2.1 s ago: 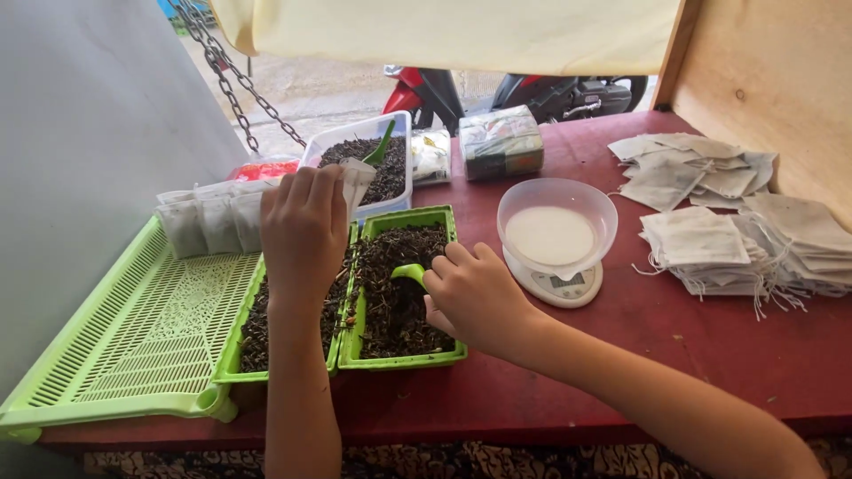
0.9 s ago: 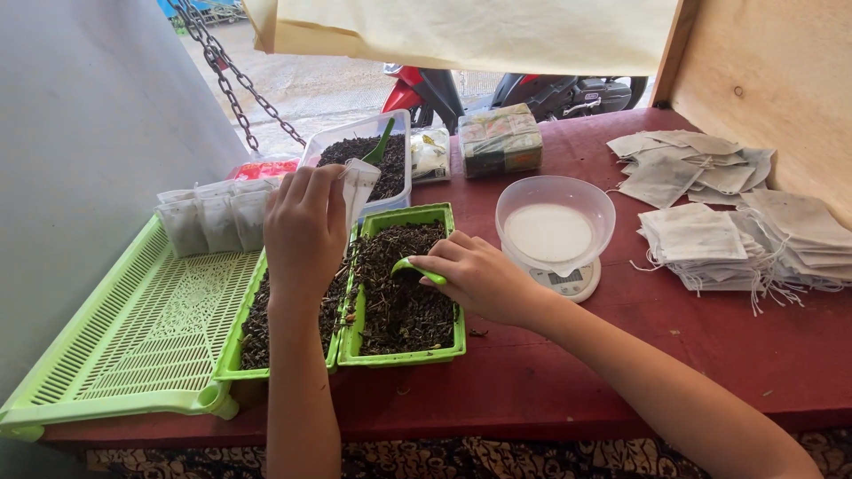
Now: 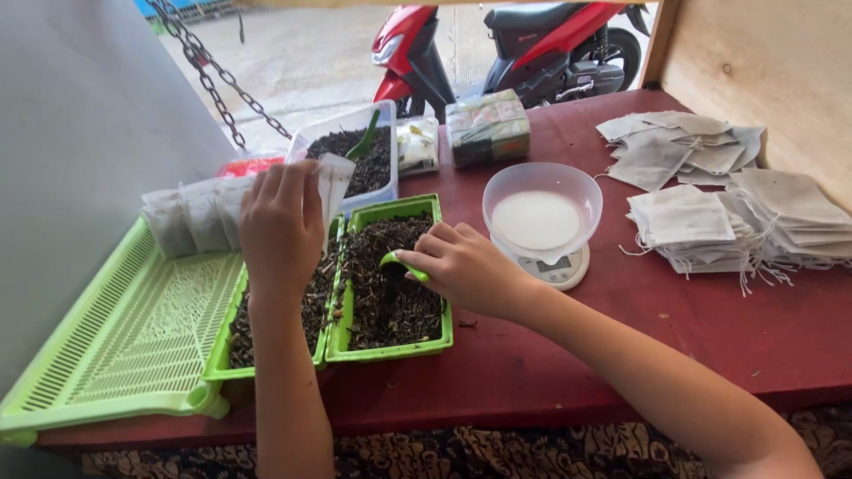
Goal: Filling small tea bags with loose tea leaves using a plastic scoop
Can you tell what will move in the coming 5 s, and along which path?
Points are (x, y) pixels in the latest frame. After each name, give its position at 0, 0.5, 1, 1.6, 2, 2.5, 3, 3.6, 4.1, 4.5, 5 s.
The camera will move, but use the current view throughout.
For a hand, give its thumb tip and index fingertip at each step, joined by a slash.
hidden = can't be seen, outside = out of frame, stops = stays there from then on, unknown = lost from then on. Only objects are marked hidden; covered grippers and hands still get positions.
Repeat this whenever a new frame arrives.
light green plastic scoop: (398, 261) (395, 264) (389, 262) (398, 229) (397, 241) (387, 254) (386, 293) (385, 274) (413, 226) (406, 244) (407, 246)
small white tea bag: (333, 182) (338, 186) (341, 185) (339, 187) (341, 190) (342, 190) (343, 192) (348, 201) (347, 199) (353, 210) (355, 204)
left hand: (311, 177)/(315, 168) (318, 181)/(323, 174) (320, 182)/(325, 174) (320, 185)/(323, 177) (321, 186)/(325, 179) (321, 186)/(326, 179) (323, 187)/(328, 178) (333, 197)/(334, 187) (326, 199)/(337, 185) (335, 201)/(343, 191) (337, 196)/(345, 190)
right hand: (409, 273)/(404, 259) (410, 279)/(404, 264) (407, 274)/(396, 258) (418, 246)/(401, 225) (412, 255)/(403, 243) (407, 265)/(395, 251) (399, 284)/(395, 282) (401, 277)/(395, 266) (432, 243)/(419, 222) (422, 256)/(414, 242) (422, 251)/(417, 243)

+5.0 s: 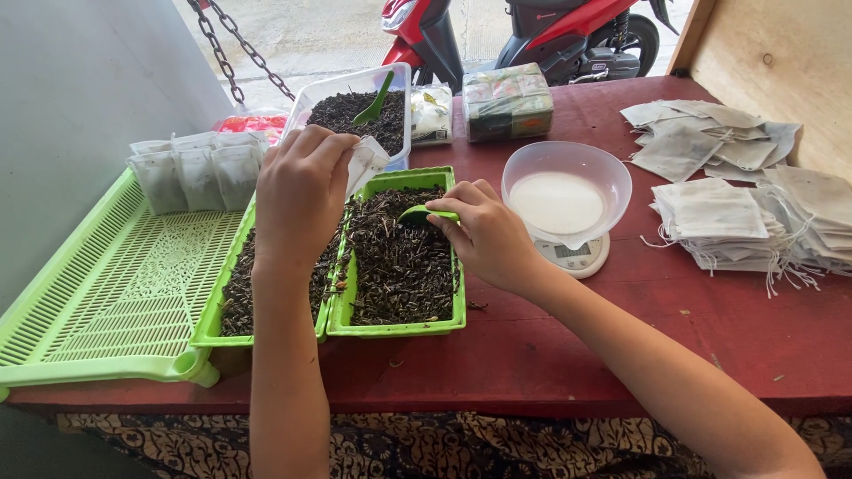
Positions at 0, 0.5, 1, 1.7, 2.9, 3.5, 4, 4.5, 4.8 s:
light green plastic scoop: (419, 213) (408, 223) (397, 254) (406, 190) (414, 194) (420, 200) (416, 195) stops
right hand: (435, 219)/(430, 209) (425, 222)/(419, 213) (407, 249)/(411, 245) (418, 200)/(413, 187) (411, 185)/(421, 194) (410, 189)/(416, 204) (407, 185)/(416, 200) (416, 174)/(425, 205) (422, 174)/(424, 202)

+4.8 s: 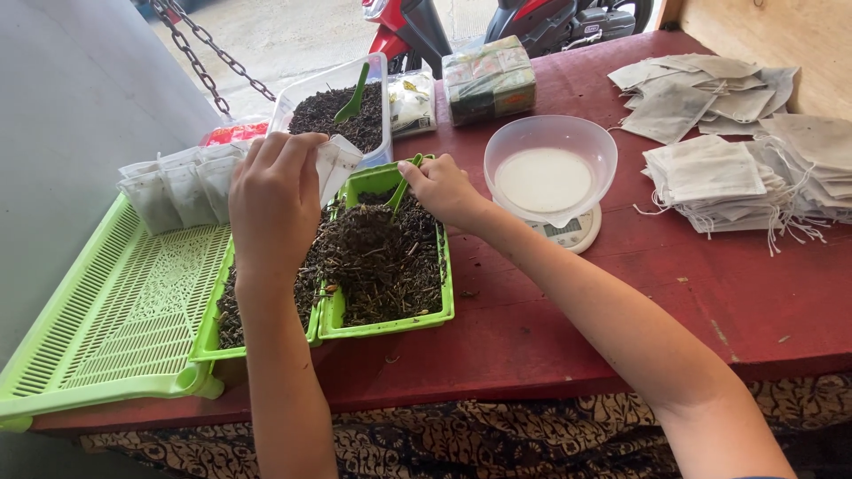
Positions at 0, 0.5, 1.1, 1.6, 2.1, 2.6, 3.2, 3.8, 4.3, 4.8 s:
small white tea bag: (335, 164) (332, 179) (331, 185) (328, 194) (329, 194) (330, 194) (328, 194) (327, 194) (342, 207) (347, 209)
left hand: (309, 152)/(325, 143) (314, 161)/(320, 153) (320, 170)/(327, 166) (311, 178)/(323, 174) (314, 178)/(324, 175) (313, 179)/(324, 175) (311, 178)/(320, 174) (311, 178)/(320, 174) (331, 190)/(339, 187) (350, 199)/(354, 197)
right hand: (404, 167)/(411, 195) (412, 159)/(417, 185) (417, 155)/(422, 184) (421, 149)/(423, 182) (420, 145)/(423, 182) (419, 150)/(425, 180) (418, 153)/(421, 189) (422, 153)/(422, 187) (424, 146)/(424, 179) (407, 150)/(407, 189)

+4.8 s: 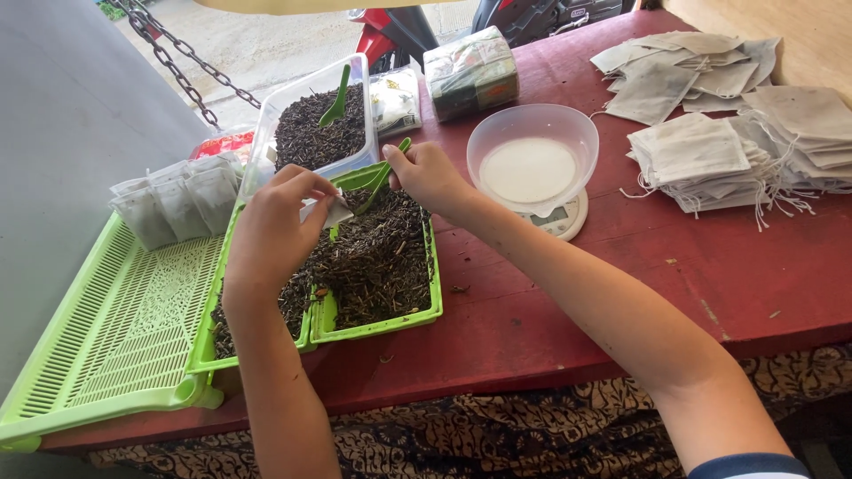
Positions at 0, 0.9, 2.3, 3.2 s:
light green plastic scoop: (373, 186) (345, 178) (337, 184) (346, 132)
small white tea bag: (330, 213) (333, 215) (331, 217) (314, 192)
left hand: (332, 203)/(336, 201) (323, 189)/(321, 187) (303, 186)/(302, 182) (281, 172)/(277, 174)
right hand: (388, 150)/(391, 189) (333, 181)/(354, 178) (348, 197)/(339, 178) (383, 136)/(373, 127)

